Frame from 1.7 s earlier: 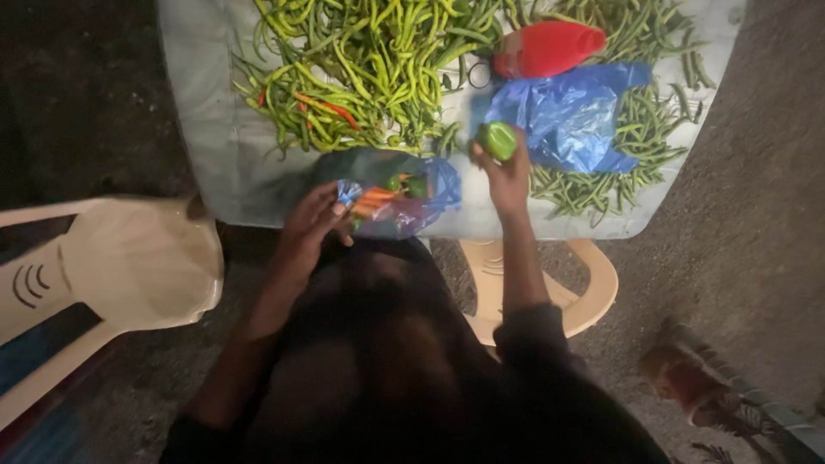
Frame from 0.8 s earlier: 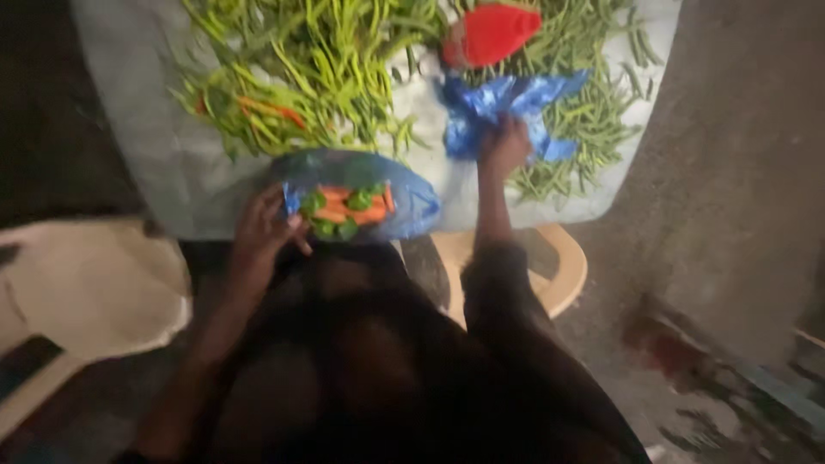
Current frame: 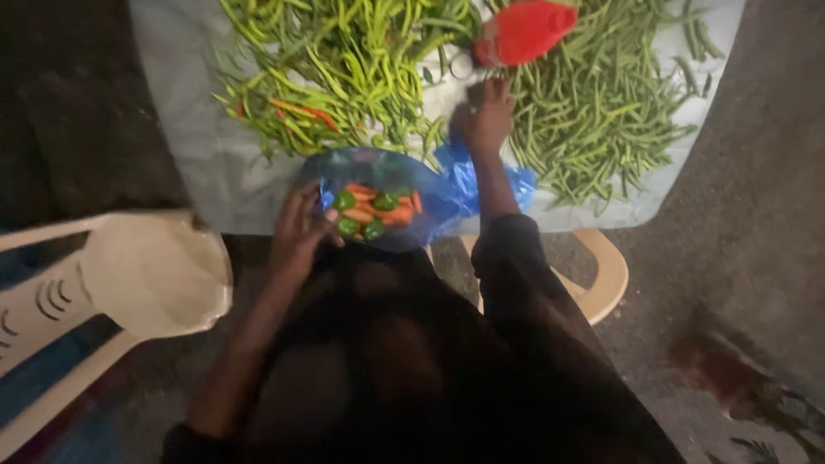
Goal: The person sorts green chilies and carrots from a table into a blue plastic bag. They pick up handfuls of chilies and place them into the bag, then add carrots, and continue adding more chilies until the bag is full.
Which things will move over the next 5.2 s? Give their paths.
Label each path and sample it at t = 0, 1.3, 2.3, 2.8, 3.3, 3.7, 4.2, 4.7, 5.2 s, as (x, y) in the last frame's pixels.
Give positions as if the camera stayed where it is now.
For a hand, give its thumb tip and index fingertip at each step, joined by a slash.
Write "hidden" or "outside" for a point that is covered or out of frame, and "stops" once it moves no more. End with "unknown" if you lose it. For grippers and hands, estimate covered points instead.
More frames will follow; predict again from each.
blue plastic bag of carrots and peppers: (376, 202) (358, 189) (359, 190) (356, 189) (357, 190) (353, 188) (351, 187) (351, 182) (345, 180)
pair of green bell peppers: hidden (437, 55) (441, 75) (456, 112) (447, 118) (415, 127) (426, 131) (387, 187) (387, 187)
green bell pepper: hidden (424, 17) (424, 17) (424, 17) (424, 17) (424, 17) (424, 17) (418, 16) (393, 114)
left hand: (332, 212)/(324, 183) (295, 202)/(292, 176) (293, 208)/(289, 183) (293, 196)/(292, 172) (300, 197)/(300, 172) (296, 193)/(297, 169) (297, 199)/(286, 166) (298, 204)/(285, 174) (301, 195)/(287, 165)
right hand: (458, 95)/(481, 65) (415, 69)/(423, 24) (427, 78)/(436, 58) (458, 97)/(461, 90) (455, 109)/(451, 102) (442, 133)/(457, 121) (403, 142)/(404, 117) (398, 24)/outside (391, 123)/(392, 75)

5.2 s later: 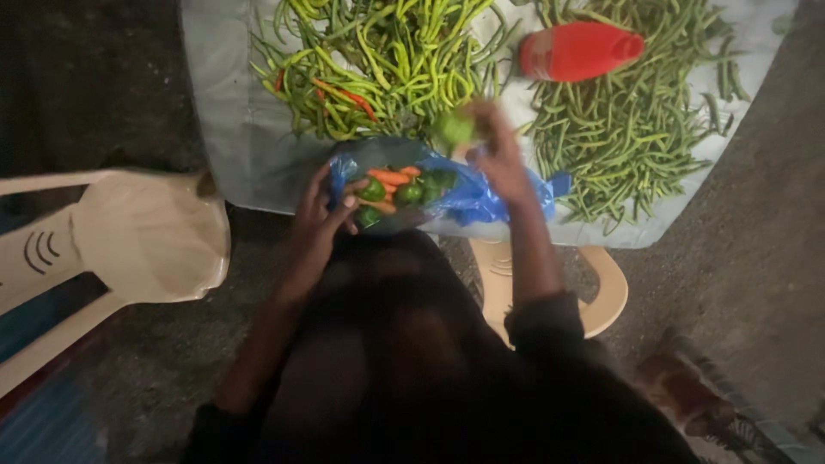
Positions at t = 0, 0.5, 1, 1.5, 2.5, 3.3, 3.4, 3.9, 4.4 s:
blue plastic bag of carrots and peppers: (393, 187) (397, 188) (350, 221) (153, 318) (92, 275) (121, 262) stops
blue plastic bag: (500, 196) (500, 196) (500, 196) (500, 196) (500, 196) (496, 189) (496, 190) (464, 227) (410, 193)
green bell pepper: (454, 129) (381, 201) hidden hidden hidden hidden hidden hidden hidden
left hand: (350, 197)/(335, 163) (336, 200)/(331, 162) (294, 284)/(290, 237) (75, 424)/(76, 403) (43, 308)/(34, 304) (396, 186)/(395, 166) (417, 204)/(418, 182) (431, 195)/(443, 218) (357, 206)/(367, 201)
right hand: (455, 140)/(463, 91) (452, 238)/(459, 231) (352, 295)/(349, 283) (167, 336)/(170, 330) (215, 289)/(222, 278) (460, 195)/(477, 191) (487, 196)/(499, 192) (505, 243)/(493, 230) (447, 195)/(435, 186)

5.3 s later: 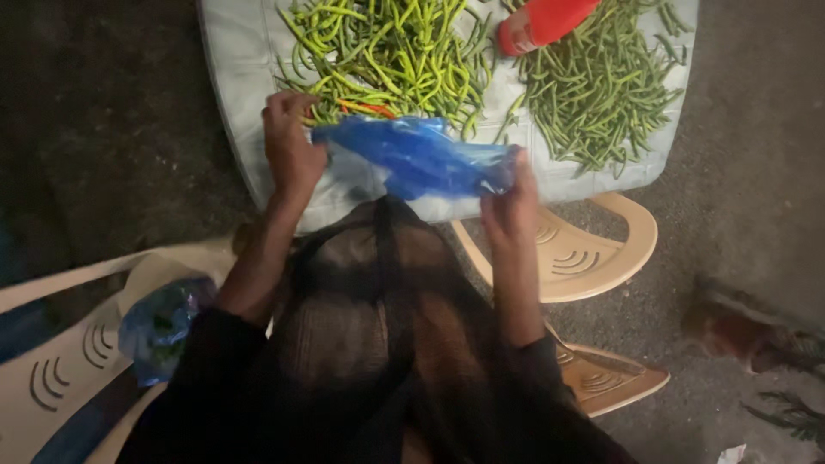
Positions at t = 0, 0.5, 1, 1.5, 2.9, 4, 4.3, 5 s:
blue plastic bag: (415, 157) (407, 160) (367, 180) (339, 149) (308, 178) (304, 182) stops
handful of green and red chilies: hidden hidden hidden hidden hidden (357, 103) (357, 98) (305, 172)
left hand: (330, 122)/(322, 83) (379, 147)/(389, 132) (314, 168)/(311, 152) (277, 154)/(288, 141) (337, 191)/(340, 167) (368, 83)/(367, 79) unknown
right hand: (526, 158)/(508, 160) (432, 177)/(425, 165) (413, 178)/(421, 151) (410, 122)/(392, 120) (313, 206)/(302, 163) (371, 120)/(371, 96) (374, 110)/(371, 100) (338, 188)/(331, 176)

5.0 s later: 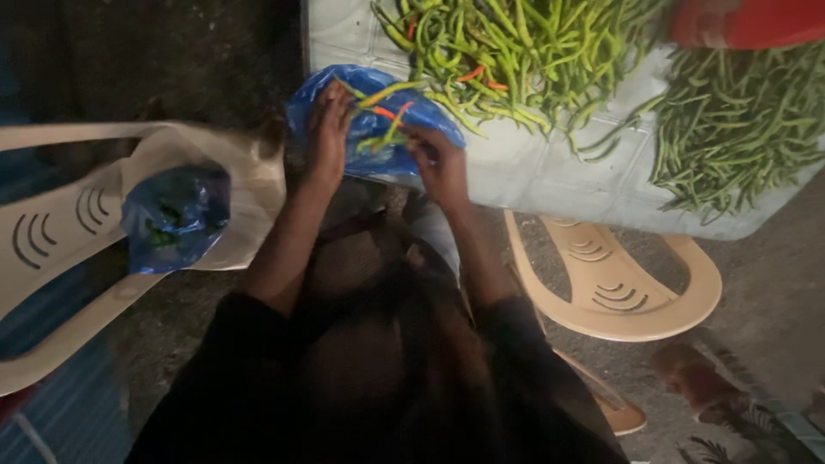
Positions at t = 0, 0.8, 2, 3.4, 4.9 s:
blue plastic bag: (374, 125) (371, 121) (376, 144) (376, 130) (408, 144)
handful of green chilies: hidden hidden (452, 105) (418, 128) (424, 138)
left hand: (335, 51)/(346, 35) (335, 103)/(343, 68) (343, 128)/(330, 86) (361, 109)/(354, 43) (333, 168)/(342, 120)
right hand: (411, 140)/(407, 122) (401, 91)/(397, 72) (446, 113)/(458, 92) (418, 136)/(410, 117) (546, 118)/(559, 107)

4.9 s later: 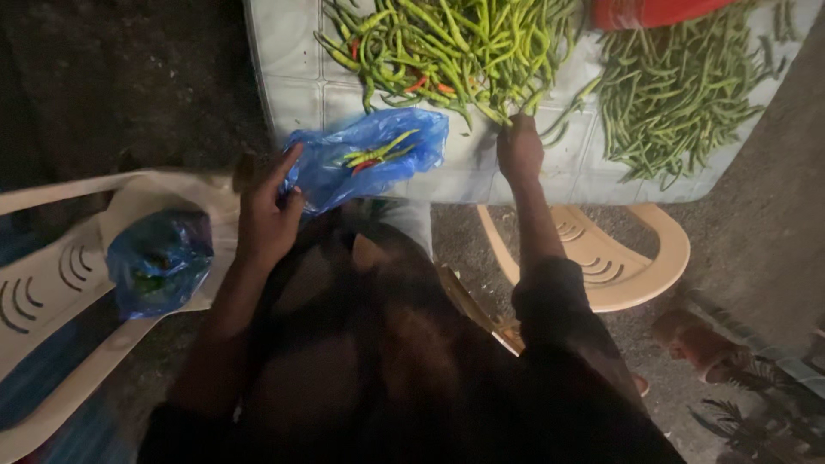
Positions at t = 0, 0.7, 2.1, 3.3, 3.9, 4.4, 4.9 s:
blue plastic bag: (367, 157) (373, 154) (353, 157) (353, 161) (361, 152) (368, 148) (353, 130)
handful of green chilies: (505, 113) (462, 114) (353, 158) hidden hidden hidden hidden
handful of green chilies: hidden hidden (389, 45) (363, 38) (398, 65) (361, 137) (347, 137)
left hand: (298, 191)/(299, 144) (310, 187)/(311, 144) (322, 202)/(295, 151) (323, 194)/(289, 139) (327, 174)/(298, 112) (332, 167)/(296, 103) (312, 179)/(295, 122)
right hand: (496, 114)/(507, 102) (452, 114)/(468, 106) (366, 50)/(391, 30) (354, 74)/(357, 34) (395, 71)/(392, 51) (369, 152)/(352, 128) (359, 21)/(358, 9)

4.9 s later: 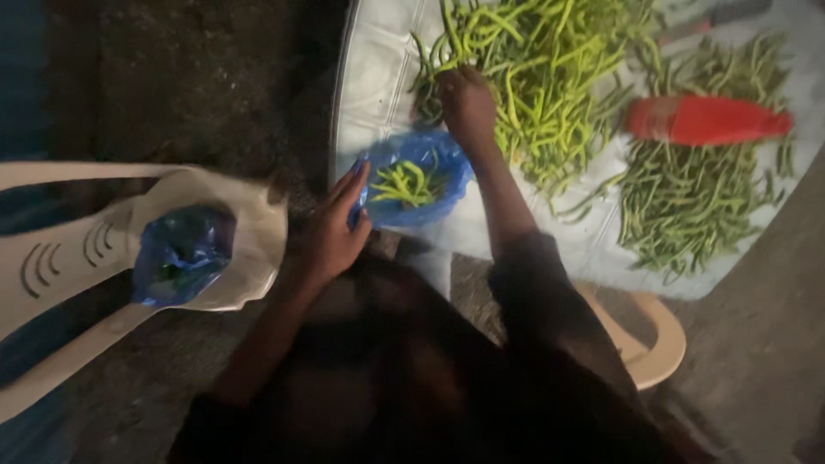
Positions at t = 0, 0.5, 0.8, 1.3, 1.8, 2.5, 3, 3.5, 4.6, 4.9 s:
blue plastic bag: (412, 178) (416, 173) (419, 166) (424, 160) (426, 156) (429, 155) (414, 157) (430, 186) (442, 187) (443, 188)
handful of green chilies: (454, 64) (466, 8) outside outside outside outside (461, 127) (416, 187) hidden hidden
left hand: (364, 213)/(365, 161) (367, 209)/(360, 157) (367, 201)/(361, 150) (377, 192)/(367, 140) (381, 185)/(371, 132) (386, 182)/(374, 130) (397, 177)/(374, 123) (383, 209)/(382, 161) (402, 198)/(406, 148) (405, 194)/(411, 144)
right hand: (434, 89)/(435, 80) (437, 29)/(455, 27) outside outside outside outside (433, 140)/(432, 122) (484, 115)/(491, 105) (536, 130)/(533, 122) (540, 130)/(540, 124)

